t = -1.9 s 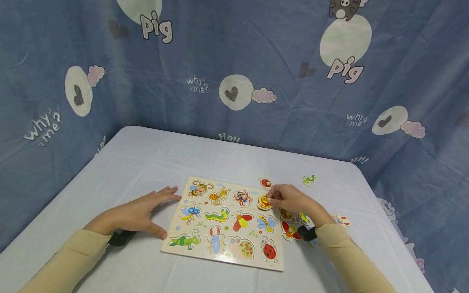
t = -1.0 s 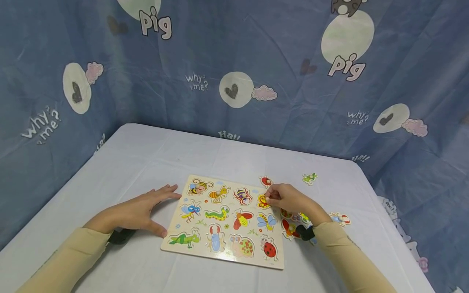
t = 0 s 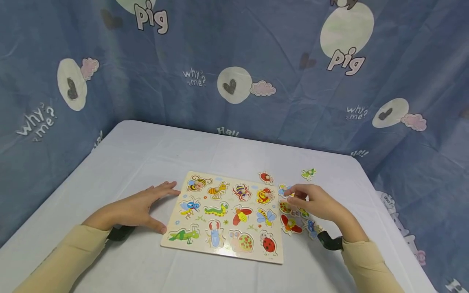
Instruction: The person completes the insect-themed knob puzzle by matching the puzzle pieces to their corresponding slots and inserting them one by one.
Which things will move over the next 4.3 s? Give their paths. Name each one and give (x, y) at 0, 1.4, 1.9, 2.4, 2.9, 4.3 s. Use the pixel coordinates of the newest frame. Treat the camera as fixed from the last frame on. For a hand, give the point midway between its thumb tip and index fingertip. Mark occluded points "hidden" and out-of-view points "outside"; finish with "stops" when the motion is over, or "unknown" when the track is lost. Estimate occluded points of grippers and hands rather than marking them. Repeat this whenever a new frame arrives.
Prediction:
right hand: (279, 199) (305, 228) stops

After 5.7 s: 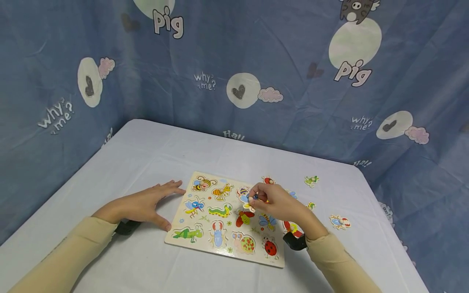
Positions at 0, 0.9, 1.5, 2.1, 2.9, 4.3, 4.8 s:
blue mosquito puzzle piece: (248, 202) (214, 204) (196, 206) stops
right hand: (243, 201) (208, 202) (193, 205) (187, 207) (187, 208) (207, 202) (229, 196)

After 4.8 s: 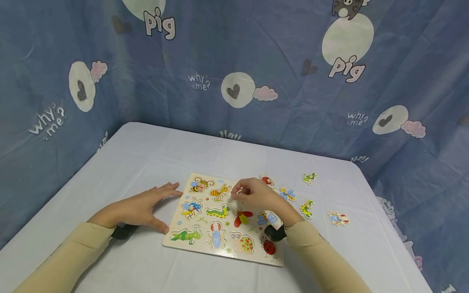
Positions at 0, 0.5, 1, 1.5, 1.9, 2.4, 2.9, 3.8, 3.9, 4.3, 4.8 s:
right hand: (226, 197) (248, 193) (268, 192) (285, 194) (295, 199) (300, 206) stops

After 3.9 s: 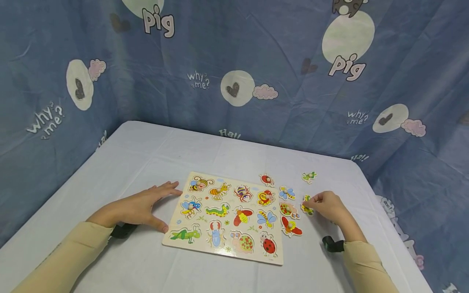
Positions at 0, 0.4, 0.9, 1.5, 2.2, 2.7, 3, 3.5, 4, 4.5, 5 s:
green caterpillar puzzle piece: (308, 205) (308, 204) (307, 205) (307, 205) (300, 202) (289, 198) (274, 198) (243, 203) (220, 209) (216, 211) (215, 210)
right hand: (299, 207) (300, 205) (301, 207) (301, 208) (296, 205) (283, 201) (271, 201) (241, 205) (219, 210) (213, 212) (212, 212)

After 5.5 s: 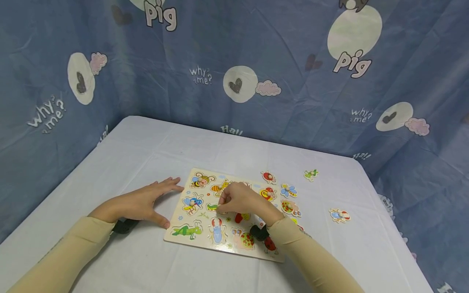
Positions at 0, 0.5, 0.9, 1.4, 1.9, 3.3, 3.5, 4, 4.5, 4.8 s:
right hand: (213, 209) (213, 209) (219, 205) (244, 198) (267, 204) (284, 224) (286, 225) (287, 226) (285, 221) (277, 216)

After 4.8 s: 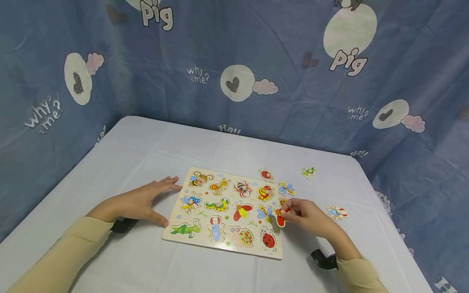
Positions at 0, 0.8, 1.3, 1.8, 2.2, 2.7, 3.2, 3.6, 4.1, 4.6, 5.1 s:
red-winged firefly puzzle piece: (283, 215) (257, 210) (245, 210) stops
right hand: (274, 214) (249, 209) (239, 209) (235, 209) (234, 209) (235, 211) (236, 211) (240, 204) (259, 194) (273, 186) (277, 187)

